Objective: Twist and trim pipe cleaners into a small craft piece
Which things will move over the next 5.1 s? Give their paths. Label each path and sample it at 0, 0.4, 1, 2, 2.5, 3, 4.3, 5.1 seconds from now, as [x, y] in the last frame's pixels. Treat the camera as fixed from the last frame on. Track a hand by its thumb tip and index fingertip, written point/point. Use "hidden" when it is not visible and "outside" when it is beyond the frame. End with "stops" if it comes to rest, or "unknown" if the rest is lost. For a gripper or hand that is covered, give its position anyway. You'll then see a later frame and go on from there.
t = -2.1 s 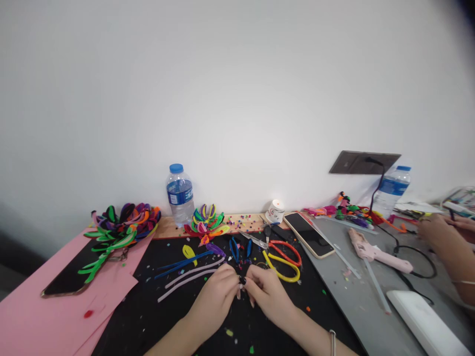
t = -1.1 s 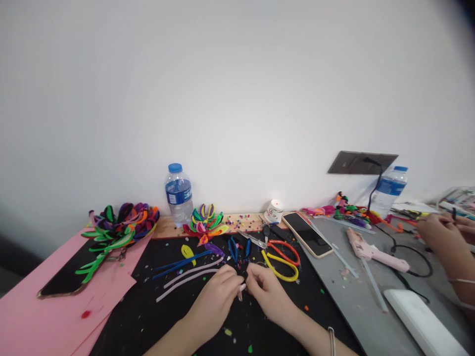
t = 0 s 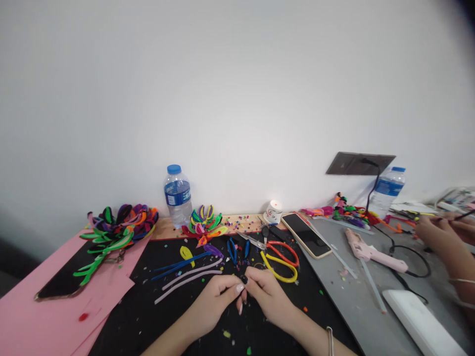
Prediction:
left hand: [244, 282]/[244, 308] [243, 285]/[242, 310] [237, 282]/[247, 277] [239, 285]/[245, 282] [236, 284]/[242, 292] [242, 283]/[244, 300] [241, 278]/[243, 291] [238, 275]/[241, 286]
right hand: [244, 277]/[245, 299] [242, 278]/[248, 299] [246, 267]/[252, 284] [244, 272]/[251, 290] [243, 276]/[253, 293] [243, 276]/[253, 294] [296, 232]/[306, 218] [297, 232]/[307, 222]

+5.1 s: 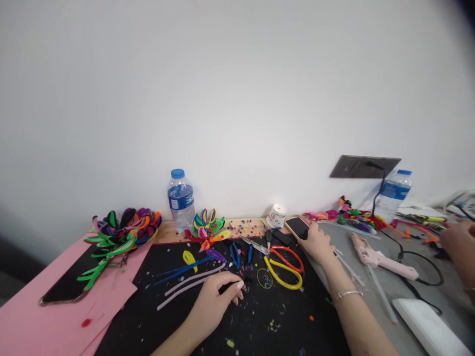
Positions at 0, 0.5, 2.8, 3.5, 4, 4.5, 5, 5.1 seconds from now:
right hand: [301, 237]/[311, 226] [283, 233]/[285, 233] unknown

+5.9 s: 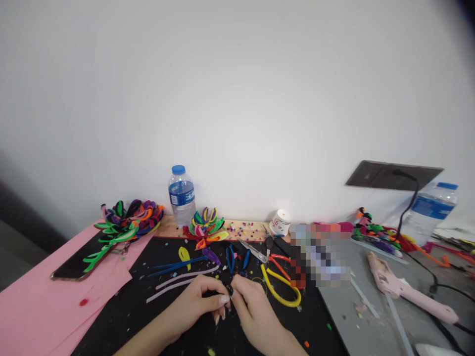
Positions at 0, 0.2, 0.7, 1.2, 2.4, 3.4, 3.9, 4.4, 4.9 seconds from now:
black pipe cleaner piece: [229, 291] [230, 289] [220, 277] [221, 280] [217, 275] [224, 277] [230, 285] [240, 283] [243, 296]
red and yellow handled scissors: [271, 268] [271, 268] [269, 265] [272, 263] [251, 289] [267, 271] [268, 264] [270, 270] [270, 270]
left hand: [231, 296]/[229, 308] [231, 293]/[229, 303] [222, 266]/[230, 276] [226, 272]/[230, 283] [221, 272]/[222, 289] [222, 272]/[224, 283] [224, 272]/[223, 276] [234, 284]/[234, 287] [239, 305]/[235, 312]
right hand: [234, 290]/[235, 308] [236, 286]/[237, 303] [283, 279]/[276, 260] [283, 278]/[282, 271] [255, 304]/[263, 298] [274, 279]/[274, 279] [274, 267]/[271, 263] [249, 282]/[255, 300] [246, 280]/[253, 294]

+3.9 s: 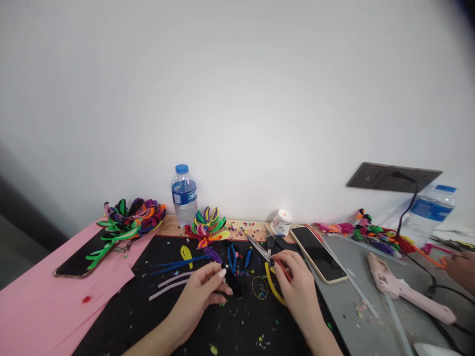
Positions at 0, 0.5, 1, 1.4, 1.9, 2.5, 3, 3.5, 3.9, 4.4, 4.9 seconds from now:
black pipe cleaner piece: [232, 284] [242, 281] [245, 294] [242, 294] [243, 293] [242, 292] [241, 293] [240, 296] [243, 292] [258, 269] [258, 269]
left hand: [227, 271]/[225, 274] [236, 283]/[236, 285] [241, 303]/[237, 310] [239, 300]/[235, 311] [241, 299]/[234, 315] [239, 295]/[229, 323] [240, 297]/[229, 324] [243, 302]/[229, 323] [241, 299]/[228, 319] [209, 265]/[212, 264] [200, 260]/[205, 255]
right hand: [275, 266]/[272, 263] [251, 281]/[257, 299] [249, 279]/[254, 293] [244, 286]/[250, 293] [246, 283]/[256, 299] [248, 280]/[256, 306] [244, 282]/[251, 302] [244, 287]/[243, 309] [248, 283]/[256, 303] [266, 268]/[261, 264] [265, 267]/[261, 266]

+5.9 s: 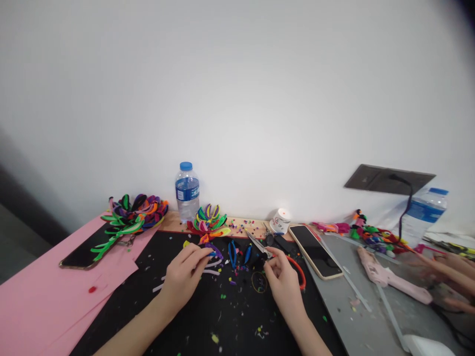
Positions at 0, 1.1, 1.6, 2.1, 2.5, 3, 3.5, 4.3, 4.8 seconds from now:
blue pipe cleaner: [208, 255] [229, 260] [233, 260] [251, 249] [237, 265] [233, 268] [245, 267] [263, 281] [267, 273]
blue pipe cleaner: [210, 255] [224, 260] [225, 257] [216, 266] [214, 254] stops
left hand: [206, 255]/[212, 252] [216, 251]/[212, 250] [224, 250]/[226, 252] [218, 251]/[218, 239] [217, 252]/[219, 260] [214, 252]/[215, 255] [219, 253]/[220, 260] [231, 266]/[232, 274] [234, 277]/[231, 293]
right hand: [267, 262]/[266, 251] [247, 275]/[240, 281] [244, 275]/[242, 290] [258, 266]/[247, 278] [247, 275]/[240, 299] [243, 283]/[247, 311] [248, 272]/[245, 268] [244, 280]/[245, 282] [248, 274]/[250, 282]

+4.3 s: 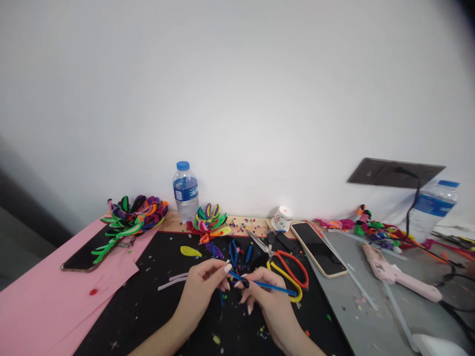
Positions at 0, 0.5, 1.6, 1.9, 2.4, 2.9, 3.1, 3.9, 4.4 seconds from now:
blue pipe cleaner: [261, 284] [266, 275] [267, 278] [267, 278] [265, 276] [265, 276] [265, 277] [263, 279] [270, 273]
left hand: [231, 266]/[232, 274] [234, 278]/[231, 293] [232, 279]/[236, 277] [230, 281]/[235, 279] [231, 284]/[239, 283] [232, 285]/[240, 290] [234, 278]/[237, 285] [239, 287]/[232, 300] [241, 294]/[241, 292]
right hand: [244, 280]/[246, 282] [249, 274]/[251, 282] [251, 273]/[251, 281] [250, 274]/[250, 282] [249, 274]/[251, 282] [249, 273]/[251, 281] [247, 275]/[248, 280] [250, 275]/[253, 300] [257, 270]/[255, 289]

